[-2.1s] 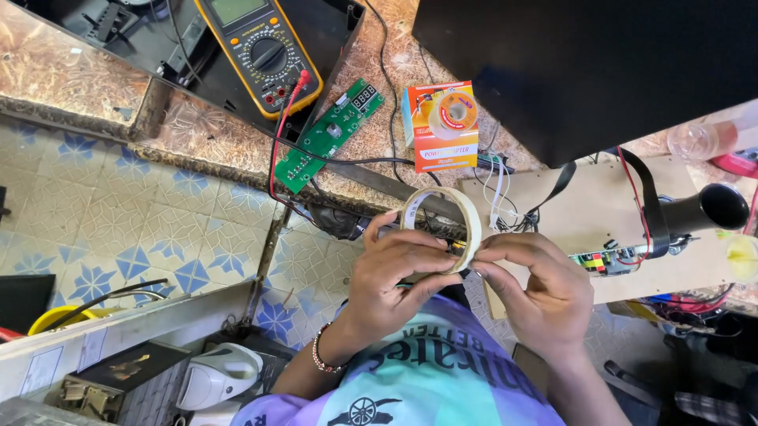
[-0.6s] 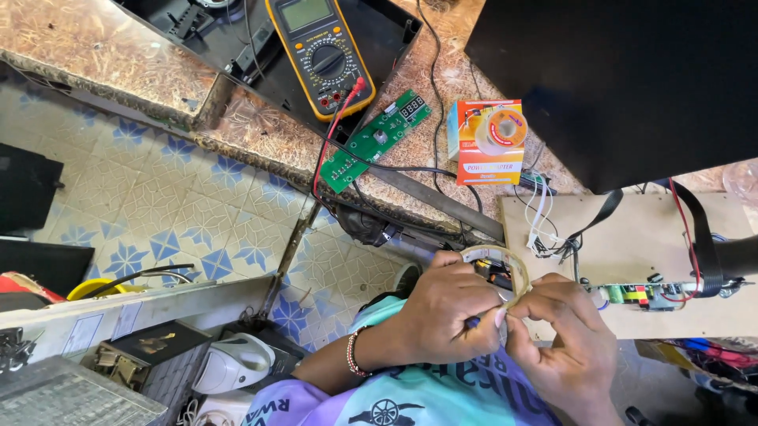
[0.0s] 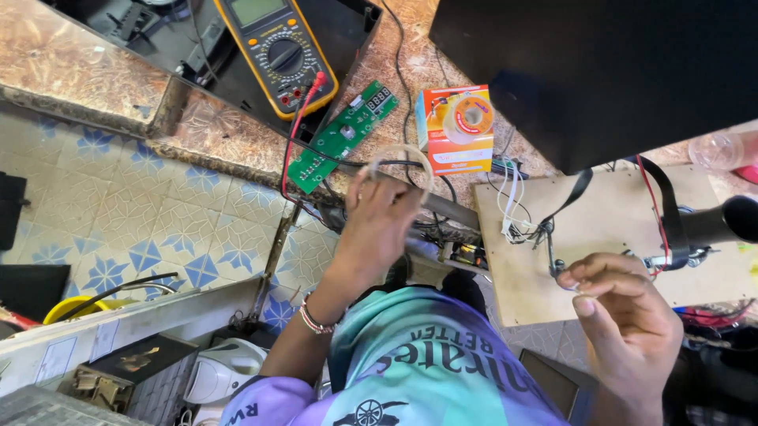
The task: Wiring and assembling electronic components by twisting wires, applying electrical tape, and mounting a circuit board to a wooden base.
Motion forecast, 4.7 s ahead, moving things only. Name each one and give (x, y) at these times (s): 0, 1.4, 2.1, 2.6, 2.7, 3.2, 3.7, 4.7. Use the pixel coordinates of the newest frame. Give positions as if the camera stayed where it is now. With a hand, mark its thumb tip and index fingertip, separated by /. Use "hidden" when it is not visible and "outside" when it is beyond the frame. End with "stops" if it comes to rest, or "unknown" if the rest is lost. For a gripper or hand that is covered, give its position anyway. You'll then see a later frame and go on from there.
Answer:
bunch of thin white and black wires: (516, 222) (542, 224) (548, 218) (555, 219) (558, 223) (560, 229) (557, 231) (545, 244)
small piece of masking tape: (573, 284) hidden (612, 215) (603, 227) (608, 229) (596, 268) (566, 265) (544, 262)
left hand: (405, 211)/(428, 189) (549, 216)/(552, 210) (541, 236)/(554, 208) (544, 230)/(558, 206) (549, 242)/(565, 208) (552, 241)/(561, 216) (546, 250)/(546, 230) (538, 265)/(542, 250)
right hand: (576, 298)/(584, 292) (527, 243)/(588, 224) (558, 233)/(619, 207) (546, 243)/(610, 221) (554, 246)/(620, 224) (547, 253)/(600, 261) (576, 275)/(567, 265) (553, 267)/(550, 259)

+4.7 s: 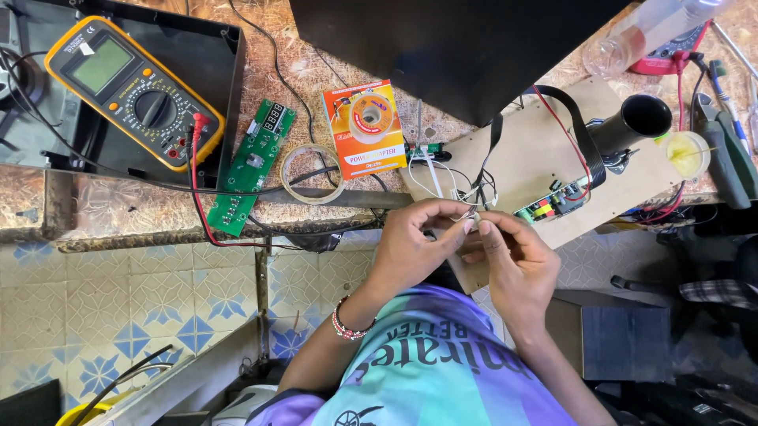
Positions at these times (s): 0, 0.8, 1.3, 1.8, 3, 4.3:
small piece of masking tape: (475, 221) (480, 246) (472, 260) (454, 242) (489, 253) (486, 216)
left hand: (470, 227)/(470, 210) (467, 249)/(466, 245) (468, 257)/(467, 255) (456, 243)/(456, 237) (466, 242)/(467, 216) (469, 211)/(470, 199)
right hand: (485, 224)/(481, 216) (481, 254)/(490, 228) (472, 261)/(478, 263) (492, 258)/(493, 252) (496, 253)/(500, 250) (498, 222)/(497, 217)

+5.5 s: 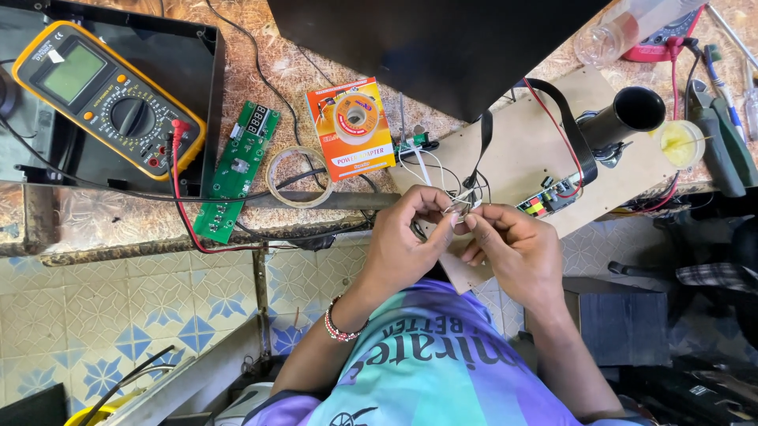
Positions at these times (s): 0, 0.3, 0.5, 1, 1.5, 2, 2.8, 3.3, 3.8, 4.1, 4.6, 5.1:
left hand: (453, 214)/(448, 206) (459, 222)/(448, 209) (457, 223)/(447, 211) (459, 218)/(449, 209) (458, 220)/(448, 209) (455, 217)/(445, 208) (456, 227)/(447, 222) (455, 222)/(434, 217) (455, 221)/(438, 230) (453, 220)/(445, 230) (457, 222)/(434, 216) (452, 226)/(433, 215)

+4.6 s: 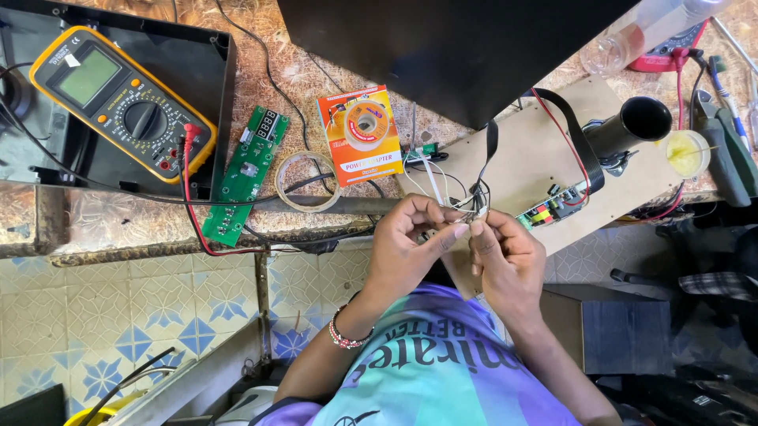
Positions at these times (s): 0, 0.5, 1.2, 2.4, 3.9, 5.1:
small piece of masking tape: (470, 221) (465, 227) (485, 263) (481, 238) (472, 221) (467, 217)
left hand: (465, 229)/(442, 222) (459, 233)/(440, 222) (464, 235)/(441, 220) (455, 224)/(456, 209) (455, 221)/(457, 212) (459, 220)/(462, 210)
right hand: (477, 225)/(469, 221) (475, 228)/(483, 225) (494, 263)/(492, 249) (473, 233)/(485, 232) (481, 218)/(466, 208) (478, 213)/(475, 209)

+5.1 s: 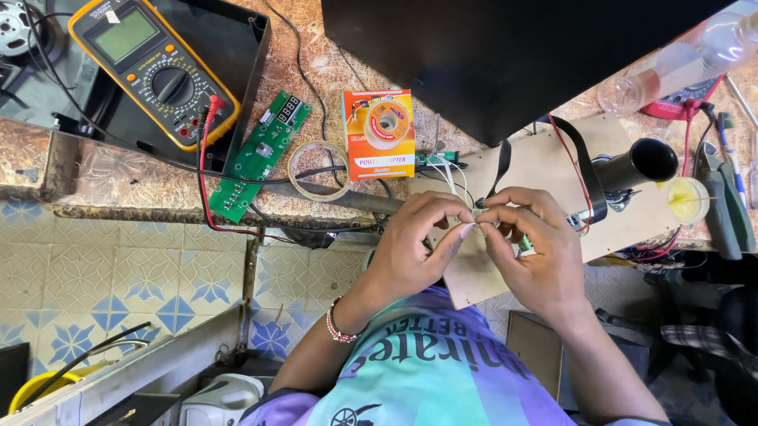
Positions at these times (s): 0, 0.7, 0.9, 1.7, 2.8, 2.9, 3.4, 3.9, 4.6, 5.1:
small piece of masking tape: (476, 224) (466, 214) (467, 215) (467, 214) (472, 219) (471, 219) (467, 209) (468, 207) (464, 215) (470, 215)
left hand: (468, 225)/(472, 216) (458, 218)/(458, 214) (458, 219)/(459, 206) (457, 218)/(457, 211) (463, 217)/(466, 221) (463, 219)/(465, 220) (463, 210)/(463, 209) (465, 212)/(458, 200) (457, 215)/(462, 212) (465, 224)/(463, 209)
right hand: (486, 223)/(484, 218) (482, 207)/(476, 202) (481, 210)/(473, 206) (480, 210)/(470, 212) (476, 231)/(484, 235) (477, 231)/(483, 235) (478, 207)/(481, 205) (495, 201)/(482, 214) (484, 207)/(479, 221) (483, 208)/(480, 222)

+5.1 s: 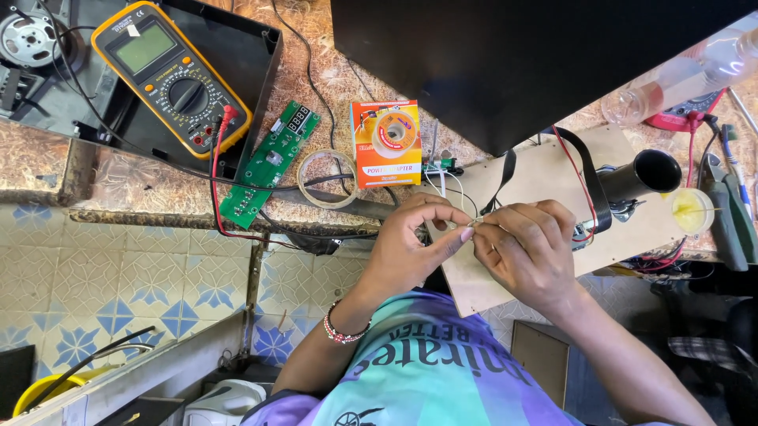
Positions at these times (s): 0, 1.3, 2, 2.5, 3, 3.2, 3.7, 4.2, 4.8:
roll of masking tape: (328, 179) (328, 179) (345, 205) (385, 227) (383, 227) (382, 223) (411, 272) (319, 166) (324, 168)
bunch of thin white and black wires: (474, 214) (469, 211) (423, 212) (423, 212) (423, 212) (423, 212) (423, 212) (423, 212) (462, 237)
short strip of masking tape: hidden hidden hidden hidden (417, 245) (420, 247) (426, 296) (490, 211) (492, 224)
left hand: (470, 233)/(467, 217) (467, 222)/(465, 220) (368, 242)/(358, 229) (401, 267)/(408, 253) (401, 260)/(402, 260) (408, 259)/(410, 253) (407, 290)/(395, 311) (341, 187)/(339, 174) (461, 255)/(453, 236)
right hand: (488, 217)/(484, 230) (480, 221)/(482, 220) (445, 258)/(441, 229) (429, 247)/(430, 243) (426, 266)/(433, 237) (429, 252)/(439, 234) (441, 294)/(445, 294) (498, 232)/(497, 210) (481, 234)/(489, 197)

